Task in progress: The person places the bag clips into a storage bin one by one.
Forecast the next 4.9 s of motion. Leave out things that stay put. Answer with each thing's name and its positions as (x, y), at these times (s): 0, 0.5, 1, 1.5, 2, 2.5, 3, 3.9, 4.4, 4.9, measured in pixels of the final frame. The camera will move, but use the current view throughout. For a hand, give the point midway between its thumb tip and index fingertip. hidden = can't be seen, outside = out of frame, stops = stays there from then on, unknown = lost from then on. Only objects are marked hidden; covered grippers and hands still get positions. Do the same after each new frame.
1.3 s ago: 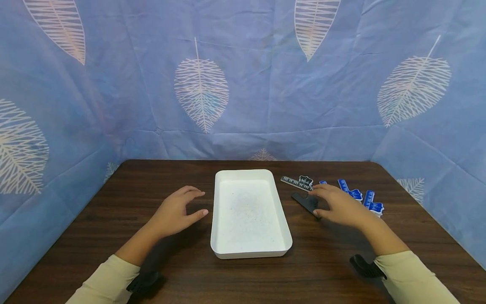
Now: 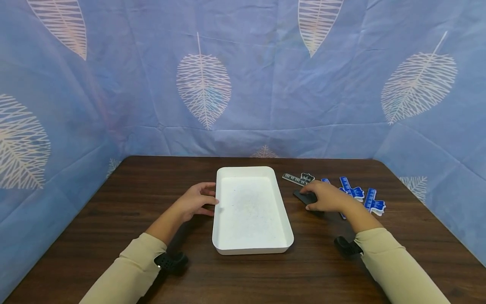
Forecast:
plain black bag clip: (308, 201) (308, 201) (308, 200) (309, 202) (309, 203) (310, 202) (307, 192) (295, 187) (286, 188) (277, 189)
right hand: (309, 200) (309, 198) (309, 200) (312, 202) (312, 203) (313, 202) (311, 194) (300, 187) (292, 190) (283, 191)

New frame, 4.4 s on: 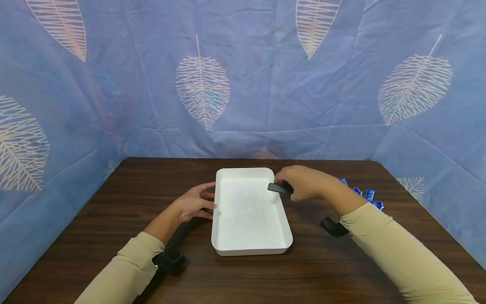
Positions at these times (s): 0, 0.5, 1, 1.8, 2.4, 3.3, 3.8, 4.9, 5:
plain black bag clip: (285, 188) (276, 190) (269, 191) (261, 189) stops
right hand: (291, 191) (281, 192) (273, 191) (262, 190) (259, 189) (262, 187) (263, 184) (266, 190) (268, 190)

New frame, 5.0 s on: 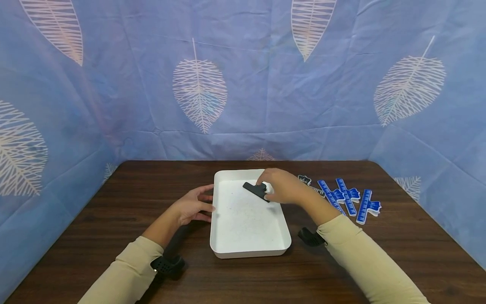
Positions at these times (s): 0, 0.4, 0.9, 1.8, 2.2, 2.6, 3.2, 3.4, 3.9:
right hand: (266, 192) (272, 193) (280, 194) (295, 187) (298, 185) (301, 184) stops

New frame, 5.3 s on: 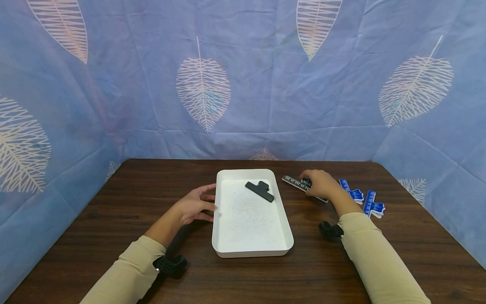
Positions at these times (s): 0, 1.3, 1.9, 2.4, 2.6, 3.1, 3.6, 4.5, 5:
black piano-key bag clip: (305, 187) (299, 185) (294, 184) (291, 184) (289, 183) (285, 182) (280, 184) (265, 186) (259, 190)
right hand: (308, 185) (303, 183) (297, 183) (295, 183) (293, 182) (288, 181) (283, 182) (268, 186) (261, 191)

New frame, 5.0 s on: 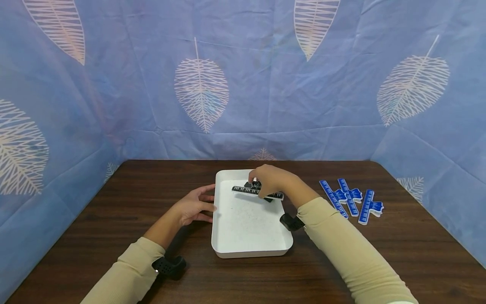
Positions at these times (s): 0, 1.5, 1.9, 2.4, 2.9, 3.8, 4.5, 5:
black piano-key bag clip: (257, 190) (246, 202) stops
right hand: (260, 191) (250, 203) (250, 201) (251, 194) (259, 193) (277, 194) (294, 193) (308, 193)

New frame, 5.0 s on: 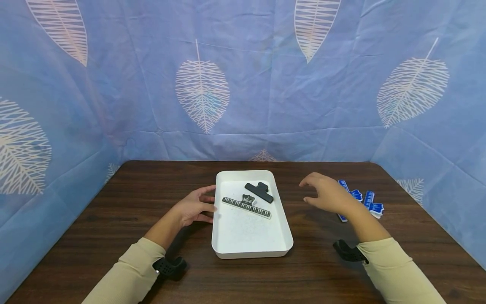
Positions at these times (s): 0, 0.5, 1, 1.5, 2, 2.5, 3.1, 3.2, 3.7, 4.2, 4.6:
right hand: (308, 194) (313, 192) (320, 191) (328, 192) (331, 195) (330, 197) (330, 198) (331, 198) (333, 199) (331, 200) (326, 199)

